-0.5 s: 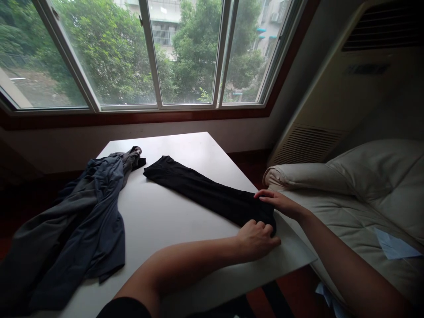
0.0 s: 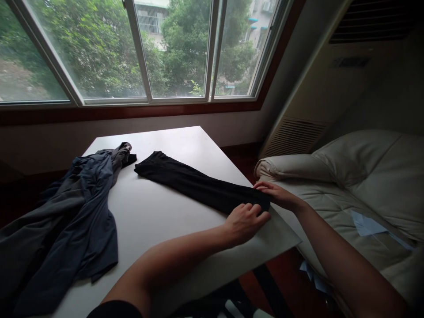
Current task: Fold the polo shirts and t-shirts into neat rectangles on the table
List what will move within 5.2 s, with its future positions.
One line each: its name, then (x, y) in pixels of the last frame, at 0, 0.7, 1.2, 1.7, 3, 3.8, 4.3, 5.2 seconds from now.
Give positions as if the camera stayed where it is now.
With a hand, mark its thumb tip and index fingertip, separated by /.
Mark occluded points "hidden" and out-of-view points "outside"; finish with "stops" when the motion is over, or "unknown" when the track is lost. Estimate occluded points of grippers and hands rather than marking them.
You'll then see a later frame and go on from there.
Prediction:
black t-shirt: (201, 185) (193, 186) (198, 188) (197, 215) (188, 196) (181, 189) (185, 204) (186, 207)
left hand: (261, 221)/(263, 218) (248, 203)/(251, 201) (257, 210)/(261, 205) (277, 209)/(272, 201) (174, 182)/(172, 173) (194, 216)/(199, 198) (179, 236)/(180, 231) (196, 240)/(192, 243)
right hand: (260, 192)/(253, 190) (258, 209)/(255, 202) (262, 200)/(259, 197) (283, 177)/(272, 177) (175, 162)/(174, 163) (202, 192)/(198, 183) (219, 222)/(219, 220) (218, 215)/(213, 214)

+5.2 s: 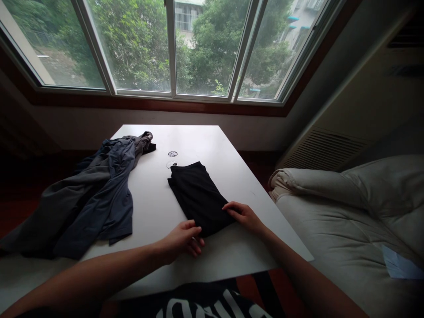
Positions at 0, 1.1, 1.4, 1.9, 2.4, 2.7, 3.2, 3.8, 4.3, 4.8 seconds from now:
black t-shirt: (199, 198) (196, 210) (192, 207) hidden (238, 112) (224, 135) (216, 140) (214, 137) stops
navy polo shirt with white trim: (111, 194) (111, 194) (111, 194) (111, 194) (111, 194) (111, 194) (111, 194) (111, 194) (111, 194) (119, 202)
left hand: (206, 229)/(200, 232) (193, 249)/(197, 247) (194, 231)/(195, 234) (201, 145)/(205, 147) (229, 86)/(229, 91) (222, 155)/(222, 158) (211, 176)/(211, 178) (170, 164)/(173, 162) (129, 161)/(120, 151) (130, 165)/(132, 160)
right hand: (228, 211)/(223, 210) (223, 247)/(216, 235) (217, 243)/(212, 236) (259, 171)/(260, 165) (252, 100)/(254, 97) (244, 154)/(243, 153) (211, 161)/(213, 152) (207, 167)/(212, 156) (208, 160)/(212, 153) (212, 155)/(216, 150)

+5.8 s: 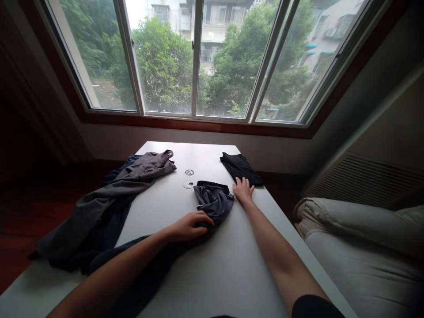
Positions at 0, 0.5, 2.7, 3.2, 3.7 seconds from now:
navy polo shirt with white trim: (176, 240) (175, 237) (184, 205) (183, 211) (168, 216)
left hand: (205, 230)/(214, 226) (159, 185)/(160, 179) (176, 189)/(183, 183) (161, 207)/(166, 206) unknown
right hand: (236, 183)/(238, 178) (205, 192)/(212, 191) (222, 182)/(220, 178) (229, 212)/(229, 211) (228, 209)/(228, 210)

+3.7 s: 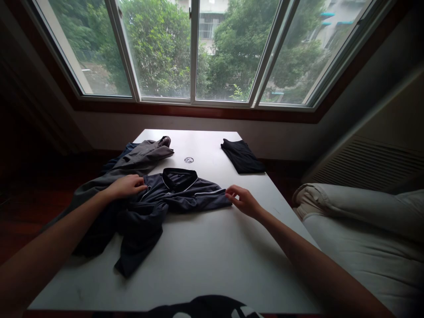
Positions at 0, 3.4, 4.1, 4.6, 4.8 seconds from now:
navy polo shirt with white trim: (166, 203) hidden (195, 231) (194, 219) (194, 219)

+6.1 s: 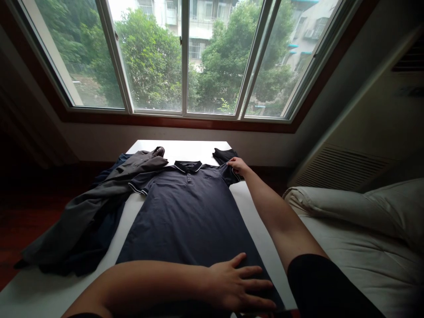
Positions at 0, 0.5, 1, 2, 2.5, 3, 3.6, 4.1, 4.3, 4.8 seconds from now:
bunch of gray and dark shirts: (94, 201) (94, 201) (94, 201) hidden hidden (100, 189) (124, 178) stops
left hand: (254, 315)/(275, 306) (235, 272)/(247, 256) (159, 178)/(159, 173) unknown
right hand: (225, 163)/(228, 163) (211, 173)/(210, 170) (207, 177)/(209, 171) stops

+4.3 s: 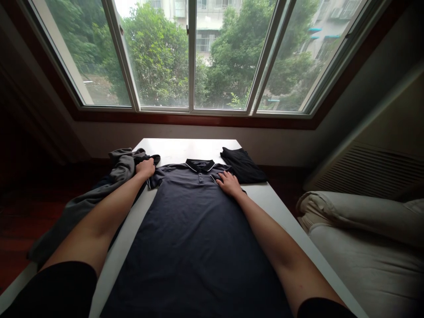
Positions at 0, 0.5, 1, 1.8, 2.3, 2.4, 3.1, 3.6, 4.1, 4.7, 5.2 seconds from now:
navy polo shirt with white trim: (195, 228) (196, 229) (197, 229) (197, 229) (194, 228) (194, 227) (193, 225) (181, 225) (177, 225) (181, 225) (181, 225)
left hand: (155, 166)/(153, 164) (186, 164)/(185, 162) (177, 173)/(172, 168) (183, 183)/(180, 175) (185, 182)/(182, 174) (202, 197)/(202, 189) (275, 298)/(284, 292) (215, 282)/(227, 288) (204, 298)/(215, 287) (208, 282)/(219, 256) (139, 240)/(148, 223)

